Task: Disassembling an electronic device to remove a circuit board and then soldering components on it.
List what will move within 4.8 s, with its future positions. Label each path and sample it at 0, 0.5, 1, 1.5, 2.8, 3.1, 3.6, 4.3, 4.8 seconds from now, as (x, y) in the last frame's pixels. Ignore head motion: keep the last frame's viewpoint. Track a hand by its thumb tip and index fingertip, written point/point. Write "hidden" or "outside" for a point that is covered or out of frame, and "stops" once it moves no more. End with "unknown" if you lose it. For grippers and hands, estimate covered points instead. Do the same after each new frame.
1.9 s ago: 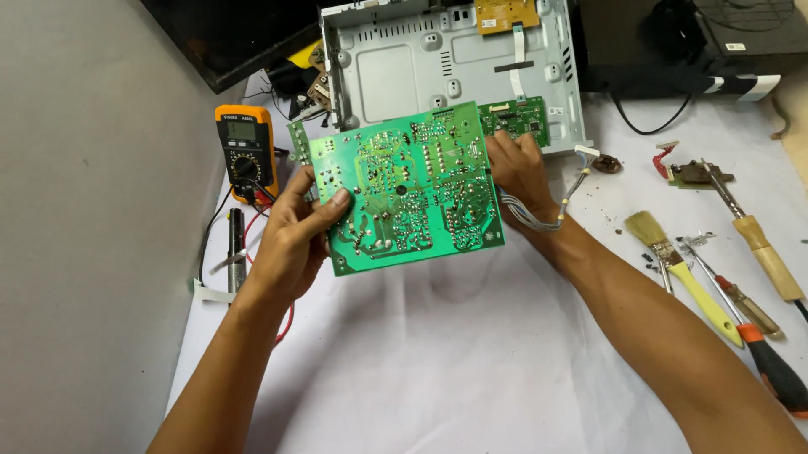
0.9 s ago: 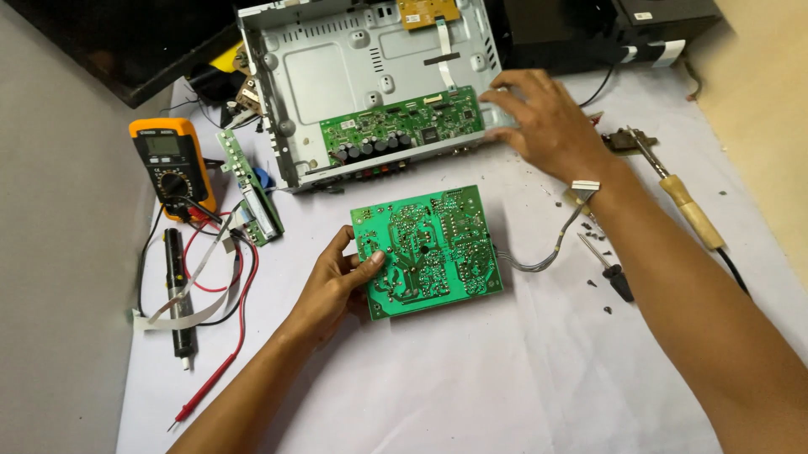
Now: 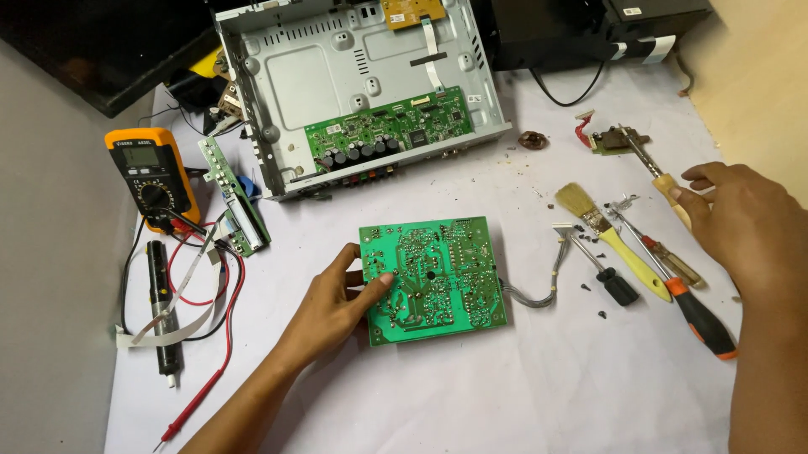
wooden-handled soldering iron: (669, 190) (669, 190) (718, 176) hidden hidden (758, 141) (748, 157) (738, 171) (682, 171)
left hand: (389, 276)/(389, 259) (382, 286)/(361, 279) (357, 263)/(341, 261) (612, 229)/(616, 212) (611, 350)/(630, 348) (596, 341)/(599, 347) (507, 309)/(510, 304) (370, 244)/(372, 238) (348, 206)/(344, 187)
right hand: (681, 189)/(691, 179) (689, 204)/(725, 207) (719, 196)/(739, 196) (610, 211)/(627, 189) unknown

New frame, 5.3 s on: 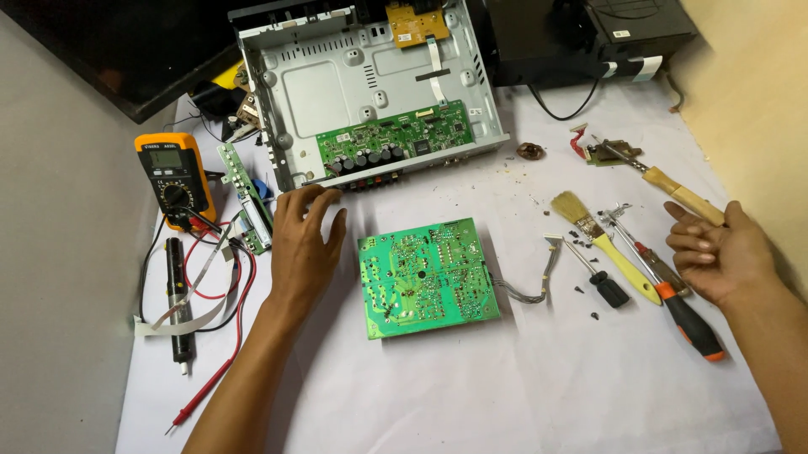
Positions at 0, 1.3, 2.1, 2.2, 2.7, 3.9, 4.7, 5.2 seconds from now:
open metal device chassis: (372, 103) (376, 81) (375, 63) (377, 67) (383, 78) (371, 113) stops
wooden-handled soldering iron: (665, 183) (660, 197) (660, 197) (660, 197) (660, 197) (660, 197) (660, 197) (626, 204)
translucent green toothbrush: hidden hidden hidden hidden (528, 185) (481, 283) (373, 243) (346, 236)
left hand: (342, 211)/(337, 192) (349, 131)/(347, 134) (337, 91)/(335, 98) (343, 96)/(339, 101) (363, 128)/(359, 132) (485, 300)/(505, 284) (379, 266)/(381, 251) (321, 251)/(335, 236)
right hand: (719, 199)/(669, 205) (606, 243)/(595, 254) (480, 117)/(470, 113) (477, 117)/(471, 118) (539, 199)/(554, 201) (517, 333)/(510, 297) (668, 211)/(689, 199) unknown

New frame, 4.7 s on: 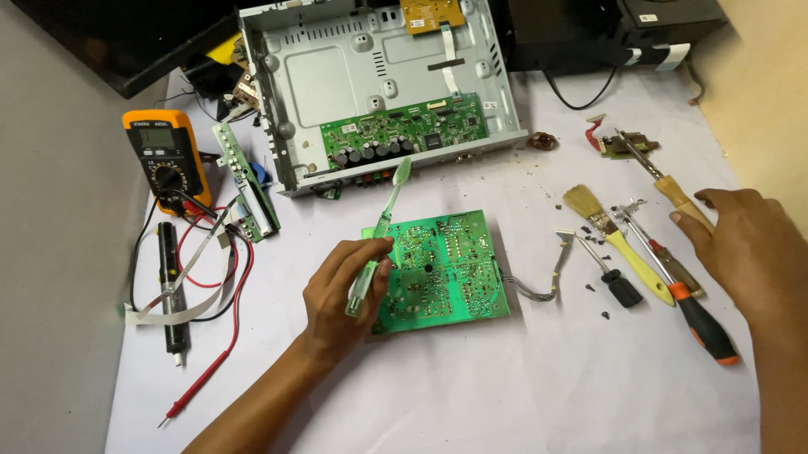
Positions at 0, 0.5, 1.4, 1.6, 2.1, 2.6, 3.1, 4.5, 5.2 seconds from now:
wooden-handled soldering iron: (674, 194) (641, 200) (542, 218) (542, 217) (540, 218) (540, 218) (679, 140) (641, 197) (591, 219)
translucent green toothbrush: (379, 236) (351, 228) (355, 234) (356, 234) (356, 233) (350, 229) (498, 333) hidden (525, 336)
left hand: (384, 260)/(387, 244) (325, 243)/(340, 228) (320, 239)/(342, 232) (319, 239)/(342, 231) (319, 237)/(341, 229) (311, 234)/(335, 227) (470, 361)/(496, 340) (660, 186)/(674, 194) (552, 214)/(577, 220)

